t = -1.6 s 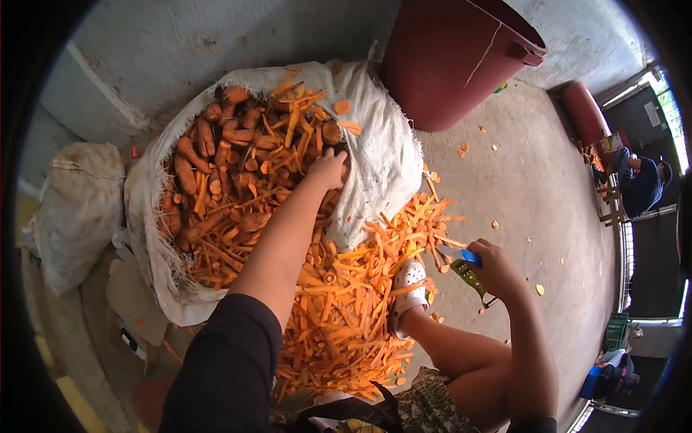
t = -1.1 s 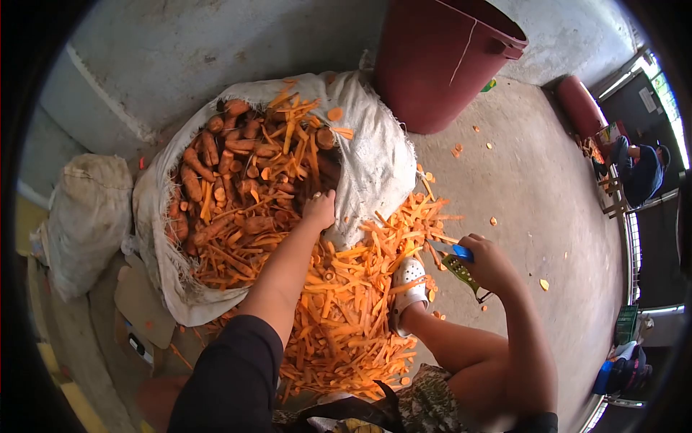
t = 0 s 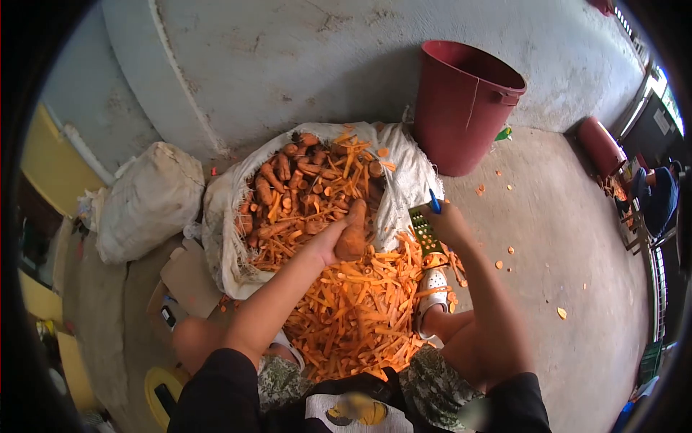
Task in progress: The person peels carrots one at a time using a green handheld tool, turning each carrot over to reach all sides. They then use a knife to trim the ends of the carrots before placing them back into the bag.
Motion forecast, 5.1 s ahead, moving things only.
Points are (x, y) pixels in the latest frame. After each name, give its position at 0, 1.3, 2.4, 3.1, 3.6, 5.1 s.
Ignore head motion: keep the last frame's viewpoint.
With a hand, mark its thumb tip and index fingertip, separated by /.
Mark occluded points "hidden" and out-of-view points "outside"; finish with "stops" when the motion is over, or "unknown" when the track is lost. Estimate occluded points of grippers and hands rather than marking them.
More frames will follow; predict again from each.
blue-handled knife: (434, 200) (354, 234) (331, 264) (330, 271) (352, 245) (307, 279)
green grater-peeler: (425, 233) (358, 296) (360, 306) (339, 307) (353, 294) (303, 327)
thick tapered carrot: (353, 231) (304, 280) (299, 273) (287, 273) (299, 274) (251, 271)
left hand: (354, 213)/(364, 223) (292, 307)/(299, 287) (303, 298)/(294, 292) (302, 291)/(302, 270) (249, 255)/(289, 253) (266, 262)/(251, 260)
right hand: (425, 210)/(428, 216) (344, 258)/(348, 266) (343, 273)/(354, 271) (327, 290)/(337, 295) (341, 264)/(332, 269) (296, 298)/(299, 300)

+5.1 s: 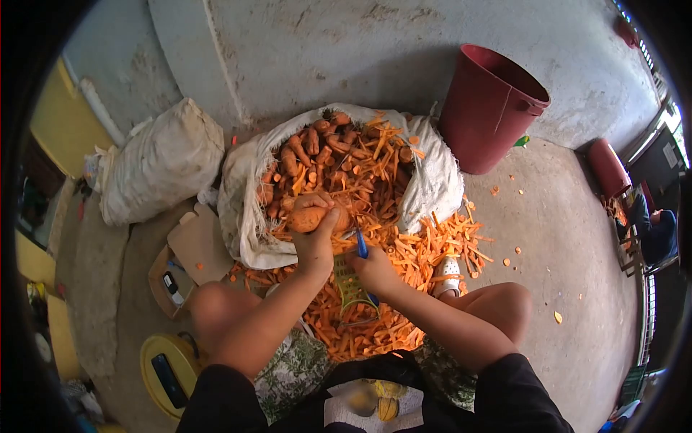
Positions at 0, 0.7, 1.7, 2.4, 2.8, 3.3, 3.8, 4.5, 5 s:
blue-handled knife: (360, 240) (353, 261) (406, 214) (406, 221) (402, 204) (439, 189) (394, 210) (398, 216) (447, 189)
green grater-peeler: (350, 289) (349, 297) (379, 245) (379, 249) (378, 238) (404, 211) (372, 246) (373, 246) (408, 206)
thick tapered carrot: (319, 220) (321, 226) (371, 277) (373, 278) (369, 269) (361, 262) (368, 275) (370, 275) (362, 257)
left hand: (336, 212)/(322, 208) (329, 216)/(318, 211) (370, 253)/(385, 262) (368, 252)/(384, 257) (365, 241)/(380, 251) (360, 241)/(375, 252) (365, 250)/(378, 260) (365, 247)/(380, 255) (359, 237)/(375, 247)
right hand: (348, 258)/(348, 262) (346, 279)/(351, 287) (387, 216)/(388, 228) (391, 219)/(393, 231) (391, 214)/(394, 219) (416, 186)/(409, 193) (383, 218)/(387, 225) (382, 218)/(385, 225) (430, 184)/(424, 195)

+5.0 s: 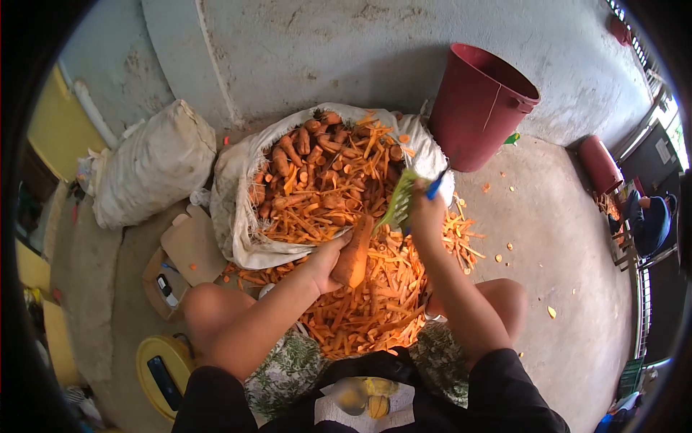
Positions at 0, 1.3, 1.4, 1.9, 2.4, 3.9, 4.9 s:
blue-handled knife: (436, 185) (448, 179) (415, 193) (455, 179) (388, 201) (456, 182) (396, 207)
green grater-peeler: (398, 202) (416, 194) (379, 214) (423, 195) (363, 230) (424, 198) (370, 232)
thick tapered carrot: (354, 253) (359, 262) (353, 263) (367, 270) (351, 267) (368, 277) (356, 271)
left hand: (350, 233)/(366, 243) (355, 243)/(371, 261) (354, 239)/(370, 256) (361, 250)/(373, 264) (348, 238)/(363, 248) (366, 255)/(380, 271) (358, 248)/(371, 260)
right hand: (418, 180)/(413, 191) (434, 174)/(427, 182) (399, 187)/(394, 197) (442, 179)/(439, 186) (379, 206)/(382, 208) (443, 179)/(440, 187) (385, 207)/(388, 209)

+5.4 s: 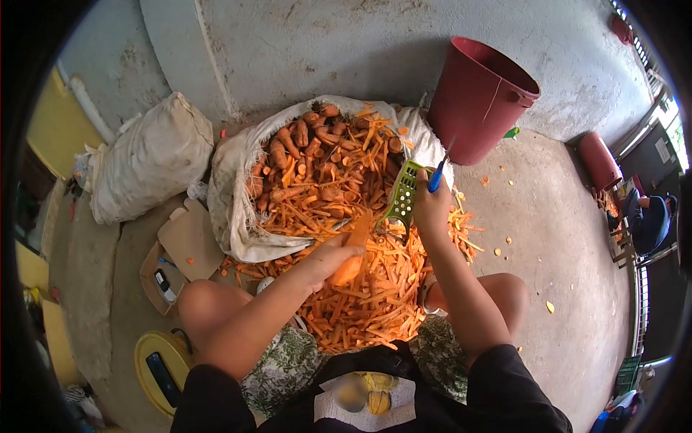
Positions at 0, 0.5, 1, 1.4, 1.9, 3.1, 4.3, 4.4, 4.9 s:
blue-handled knife: (438, 172) (370, 222) (377, 210) (382, 202) (369, 214) (407, 195) (491, 89) (543, 56) (454, 183)
green grater-peeler: (402, 198) (390, 259) (380, 255) (373, 252) (380, 256) (390, 242) (504, 119) (538, 87) (450, 210)
thick tapered carrot: (351, 251) (344, 229) (363, 264) (351, 227) (342, 227) (345, 228) (486, 89) (511, 40) hidden
left hand: (362, 246)/(361, 241) (351, 250)/(343, 230) (371, 274)/(376, 257) (353, 247)/(351, 217) (347, 248)/(342, 222) (347, 248)/(345, 225) (323, 274)/(310, 266) (320, 274)/(307, 265) (328, 273)/(320, 261)
right hand: (422, 171)/(419, 182) (377, 232)/(381, 231) (346, 261)/(340, 254) (365, 219)/(358, 217) (372, 225)/(373, 220) (383, 209)/(376, 217) (494, 106)/(495, 104) (535, 60)/(539, 59) (452, 190)/(455, 183)

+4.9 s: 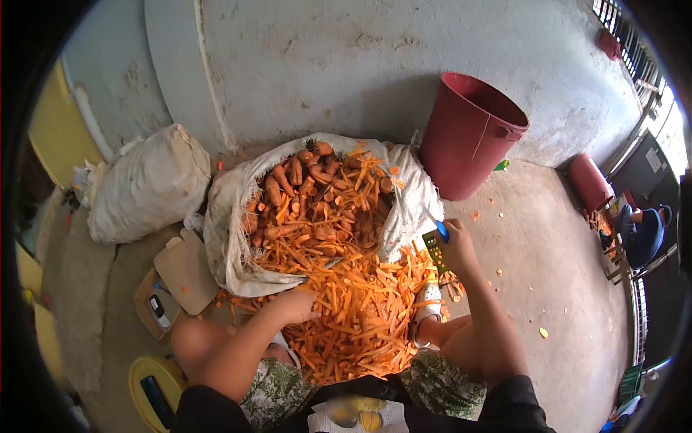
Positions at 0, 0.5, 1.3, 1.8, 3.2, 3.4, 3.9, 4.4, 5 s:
blue-handled knife: (440, 227) (437, 259) (440, 257) (442, 256) (444, 267) (446, 269) (449, 269) (450, 269) (447, 262)
green grater-peeler: (436, 253) (453, 281) stops
left hand: (320, 312)/(312, 301) (318, 308)/(315, 314) (350, 219)/(351, 216) (356, 219)/(361, 211) (356, 225)/(350, 220) (366, 228)/(363, 219) (386, 213)/(385, 211) (366, 215)/(370, 211) (379, 212)/(371, 216)
right hand: (438, 234)/(440, 228) (442, 267)/(444, 267) (441, 265)/(447, 267) (444, 261)/(448, 267) (446, 270)/(447, 274) (448, 272)/(448, 276) (452, 274)/(451, 275) (450, 273)/(452, 275) (448, 266)/(450, 268)

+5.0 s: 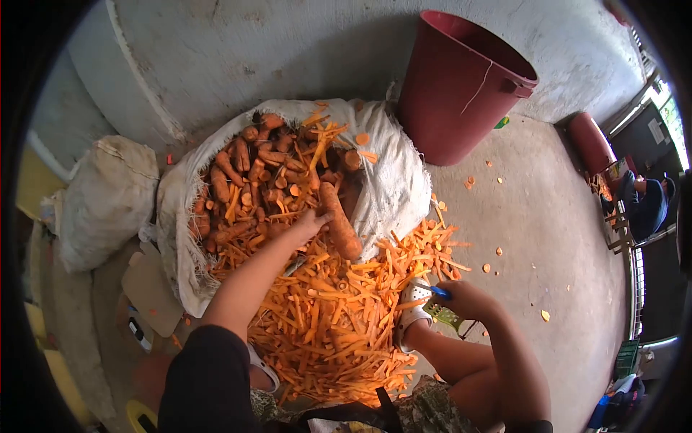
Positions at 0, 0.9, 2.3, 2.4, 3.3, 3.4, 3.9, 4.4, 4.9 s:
blue-handled knife: (435, 290) (322, 358) (399, 265) (415, 254) (331, 342) (307, 357) (358, 290) (298, 357) (445, 257)
green grater-peeler: (446, 314) (357, 390) (404, 314) (414, 301) (286, 368) (270, 383) (320, 313) (262, 381) (399, 271)
long large carrot: (339, 222) (269, 342) (271, 365) (272, 372) (259, 372) (258, 368) (287, 399) (268, 383) (297, 414)
left hand: (338, 212)/(331, 211) (272, 383)/(232, 338) (277, 402)/(256, 377) (276, 409)/(261, 385) (242, 356)/(277, 360) (244, 353)/(277, 359) (271, 381)/(300, 390) (263, 361)/(288, 371) (280, 404)/(303, 408)
right hand: (436, 299)/(438, 297) (338, 377)/(352, 360) (402, 287)/(406, 289) (423, 279)/(426, 279) (291, 344)/(294, 344) (270, 362)/(277, 365) (334, 293)/(346, 293) (265, 359)/(274, 357) (427, 256)/(429, 257)

